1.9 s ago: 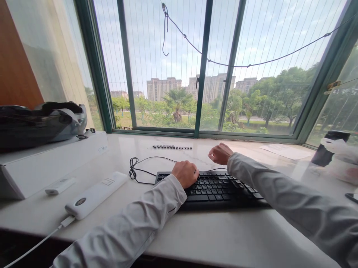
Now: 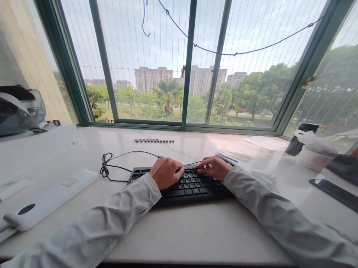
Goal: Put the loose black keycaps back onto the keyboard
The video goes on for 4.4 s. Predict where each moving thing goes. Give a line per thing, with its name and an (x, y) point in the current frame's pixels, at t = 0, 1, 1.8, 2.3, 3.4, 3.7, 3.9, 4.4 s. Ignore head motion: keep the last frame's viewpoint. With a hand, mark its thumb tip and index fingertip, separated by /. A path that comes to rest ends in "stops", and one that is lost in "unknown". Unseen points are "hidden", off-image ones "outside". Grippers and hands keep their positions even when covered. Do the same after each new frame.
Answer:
left hand: (185, 167)/(182, 171) (185, 168)/(183, 170) (186, 168)/(183, 171) (191, 177)/(197, 170) (192, 179)/(199, 172) (192, 180)/(199, 172) (192, 180)/(199, 172) (195, 176)/(198, 174)
right hand: (197, 171)/(195, 168) (197, 171)/(197, 171) (199, 173)/(203, 178) (199, 174)/(198, 176) (198, 170)/(198, 169) (198, 170)/(198, 170) (198, 171)/(198, 170) (202, 173)/(203, 176)

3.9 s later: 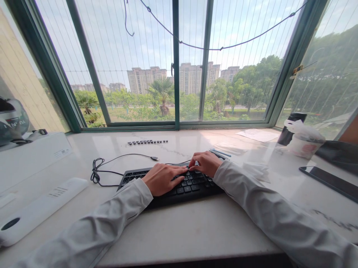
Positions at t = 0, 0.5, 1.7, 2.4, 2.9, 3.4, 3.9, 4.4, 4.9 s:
small black keycap: (167, 141) (167, 141) (167, 141) (167, 141) (167, 141) (167, 141) (167, 141) (168, 139) (185, 154)
left hand: (183, 178)/(191, 170) (186, 174)/(189, 172) (188, 173)/(184, 174) (175, 163)/(174, 165) (171, 163)/(172, 162) (167, 159)/(162, 163) (166, 160)/(162, 163) (166, 160)/(161, 164) (168, 161)/(162, 167)
right hand: (190, 169)/(191, 168) (194, 171)/(195, 174) (195, 173)/(196, 176) (191, 171)/(192, 174) (194, 160)/(191, 162) unknown

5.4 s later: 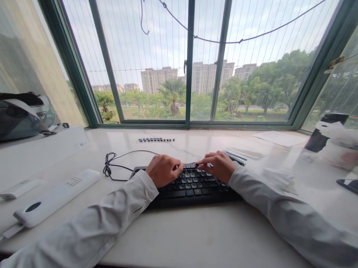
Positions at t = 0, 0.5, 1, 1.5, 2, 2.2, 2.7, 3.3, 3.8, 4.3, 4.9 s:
left hand: (184, 164)/(176, 171) (184, 165)/(174, 171) (184, 165)/(174, 172) (187, 169)/(190, 167) (189, 177)/(195, 171) (189, 177)/(196, 173) (189, 176)/(196, 174) (191, 175)/(195, 174) (193, 174)/(193, 174) (194, 172)/(193, 175) (192, 176)/(194, 175)
right hand: (198, 167)/(197, 166) (196, 170)/(196, 171) (197, 171)/(196, 173) (198, 174)/(198, 175) (198, 174)/(199, 177) (198, 173)/(199, 177) (198, 169)/(199, 171) (197, 172)/(202, 179) stops

